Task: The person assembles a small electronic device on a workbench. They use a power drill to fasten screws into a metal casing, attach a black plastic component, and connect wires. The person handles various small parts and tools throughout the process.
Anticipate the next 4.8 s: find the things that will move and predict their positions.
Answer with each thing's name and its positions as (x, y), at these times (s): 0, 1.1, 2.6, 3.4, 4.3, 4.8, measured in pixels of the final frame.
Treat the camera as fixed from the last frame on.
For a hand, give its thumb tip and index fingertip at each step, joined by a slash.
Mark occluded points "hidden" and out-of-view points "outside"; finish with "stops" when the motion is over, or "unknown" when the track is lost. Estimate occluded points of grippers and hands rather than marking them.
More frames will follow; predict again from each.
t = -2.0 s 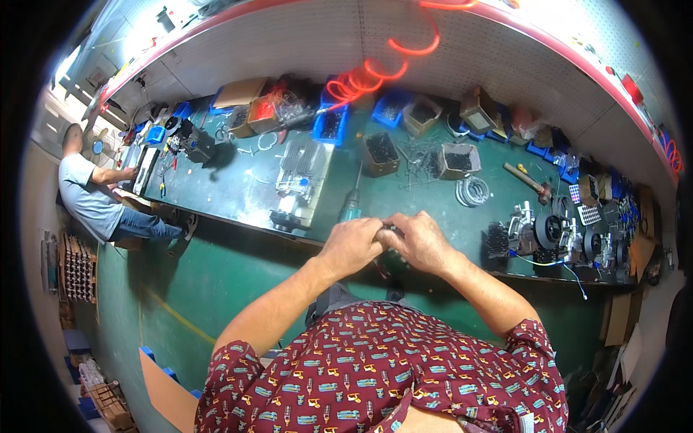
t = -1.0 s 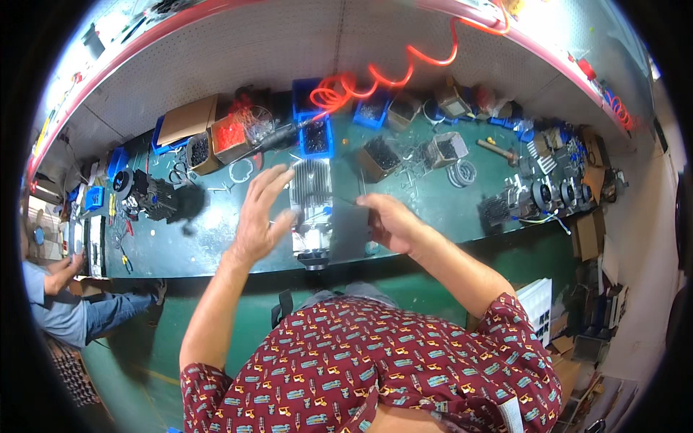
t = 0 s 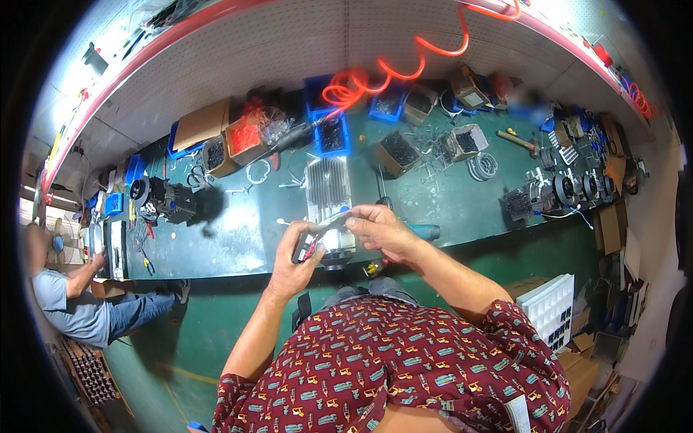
black plastic cover with wires: (319, 233) (311, 262) (307, 228) (312, 228) (318, 231) (346, 251)
left hand: (322, 248)/(316, 231) (302, 286)/(300, 261) (303, 247)/(298, 215) (303, 237)/(301, 212) (312, 240)/(312, 212) (338, 266)/(320, 221)
right hand: (349, 224)/(339, 223) (323, 262)/(316, 249) (313, 209)/(310, 218) (316, 225)/(317, 233) (318, 228)/(321, 236) (355, 249)/(369, 250)

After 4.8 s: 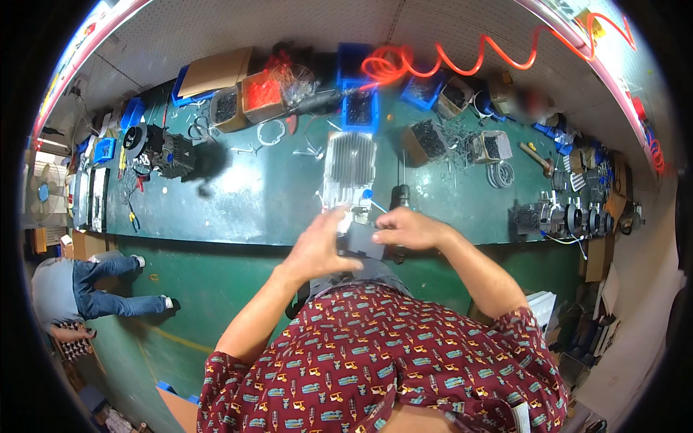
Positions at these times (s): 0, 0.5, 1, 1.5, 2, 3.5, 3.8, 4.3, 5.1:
black plastic cover with wires: (365, 239) (392, 226) (393, 218) (392, 216) (393, 217) (389, 221) (387, 219) (384, 219) (376, 222)
left hand: (354, 254)/(341, 202) (325, 205)/(328, 209) (345, 201)/(346, 190) (367, 208)/(371, 202) (368, 209)/(372, 203) (315, 197)/(311, 195) (324, 193)/(323, 202) (339, 213)/(340, 210) (354, 225)/(354, 219)
right hand: (376, 239)/(389, 241) (403, 216)/(394, 226) (400, 210)/(390, 223) (399, 206)/(388, 218) (400, 206)/(388, 214) (389, 209)/(385, 228) (390, 208)/(383, 227) (387, 209)/(381, 226) (381, 212)/(373, 222)

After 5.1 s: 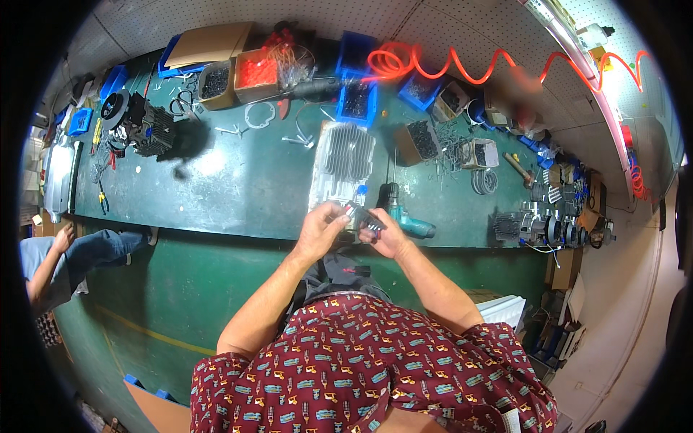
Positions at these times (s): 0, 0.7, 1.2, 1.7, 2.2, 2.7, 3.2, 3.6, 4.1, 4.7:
black plastic cover with wires: (367, 220) (344, 229) (337, 208) (335, 213) (335, 214) (337, 212) (336, 214) (337, 214) (345, 222) (342, 219)
teal cordless drill: (402, 219) (402, 219) (402, 219) (402, 219) (402, 219) (402, 219) (402, 219) (402, 219) (385, 219) (419, 175)
left hand: (346, 222)/(345, 215) (334, 244)/(334, 222) (324, 220)/(323, 207) (321, 228)/(321, 214) (322, 232)/(324, 217) (322, 231)/(327, 217) (322, 231)/(333, 215) (323, 233)/(333, 216) (336, 233)/(342, 220) (404, 209)/(391, 190)
right hand: (371, 209)/(363, 219) (354, 215)/(348, 225) (365, 210)/(369, 206) (363, 216)/(362, 209) (344, 227)/(352, 213) (345, 226)/(355, 213) (344, 226)/(350, 213) (345, 221)/(355, 217) (397, 235)/(401, 218) (431, 209)/(437, 182)

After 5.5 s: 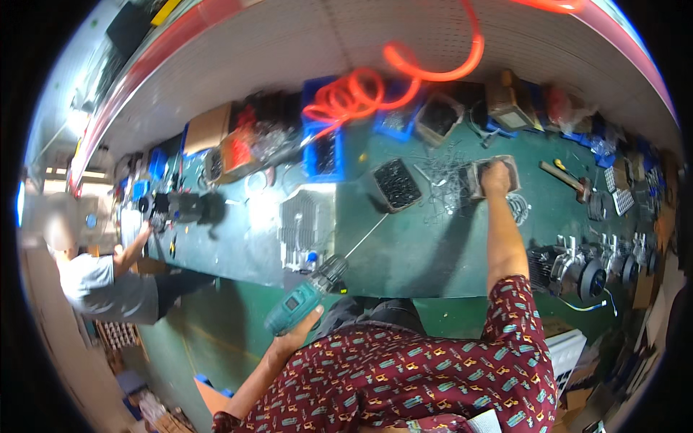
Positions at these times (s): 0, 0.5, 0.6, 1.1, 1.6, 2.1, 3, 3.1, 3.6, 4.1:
teal cordless drill: (300, 304) (264, 308) (260, 309) (232, 319) (207, 310) (221, 302) (245, 283) (245, 284) (221, 276) (357, 258)
small black screw: hidden (393, 226) (361, 239) (320, 280) (304, 283) (300, 266) hidden hidden hidden hidden
left hand: (318, 310)/(315, 301) (287, 318)/(285, 306) (281, 319)/(279, 306) (249, 333)/(251, 320) (222, 325)/(224, 312) (230, 315)/(229, 303) (238, 298)/(233, 283) (239, 299)/(235, 283) (233, 301)/(234, 278) (317, 262)/(284, 227)
right hand: (487, 168)/(491, 169) (402, 220)/(399, 210) (370, 239)/(366, 229) (324, 281)/(318, 273) (307, 285)/(306, 278) (307, 268)/(302, 262) (314, 293)/(306, 281) (313, 294)/(306, 281) (308, 294)/(305, 281) (370, 293)/(377, 269)

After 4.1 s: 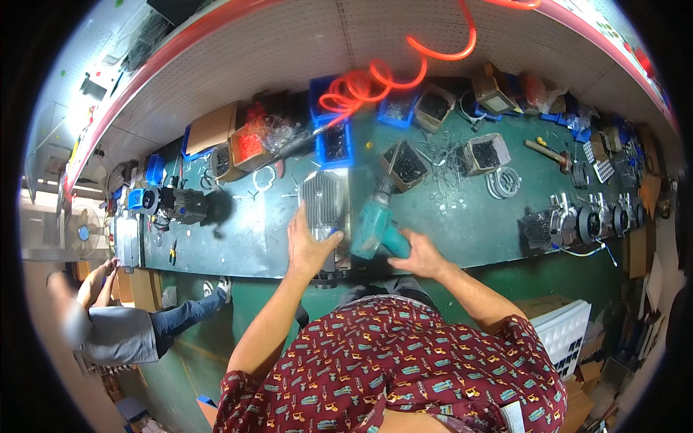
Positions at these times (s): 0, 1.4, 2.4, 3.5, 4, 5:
finned metal motor unit: (323, 219) (235, 236) hidden (222, 239) stops
finned metal motor unit: (554, 225) (554, 225) (554, 225) (508, 245) (375, 222) (326, 220)
teal cordless drill: (376, 229) (393, 248) stops
left hand: (338, 236)/(304, 204) (226, 226)/(223, 212) (377, 168)/(371, 145) (478, 278)/(491, 248) (348, 231)/(350, 226) (310, 244)/(313, 239)
right hand: (391, 262)/(394, 239) (426, 298)/(434, 285) (536, 256)/(512, 251) (518, 246)/(513, 237) (381, 222)/(416, 185) (343, 228)/(371, 214)

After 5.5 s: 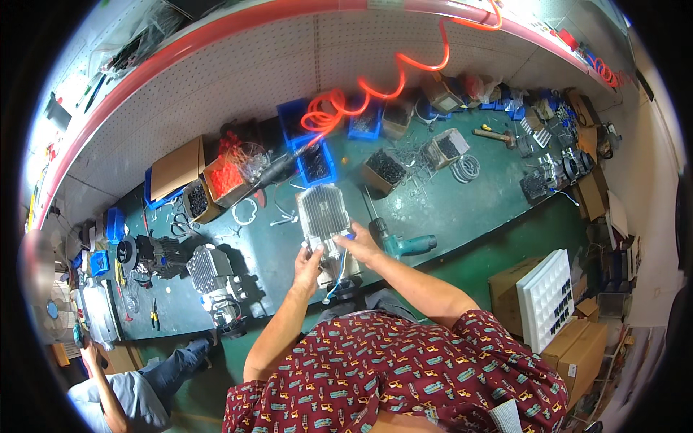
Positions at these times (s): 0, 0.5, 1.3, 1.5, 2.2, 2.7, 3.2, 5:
thin dark twist tie: hidden hidden hidden hidden (429, 182) (374, 164) (345, 196) hidden
left hand: (321, 247)/(318, 241) (301, 250)/(301, 250) (279, 222)/(279, 216) (255, 198)/(253, 196) (234, 217)/(233, 213) (308, 198)/(306, 193) (282, 192)/(280, 190) (164, 21)/outside
right hand: (335, 237)/(340, 222) (351, 234)/(354, 226) (429, 281)/(428, 279) (430, 246)/(430, 242) (426, 179)/(428, 180) (386, 172)/(383, 164) (354, 191)/(349, 196) unknown

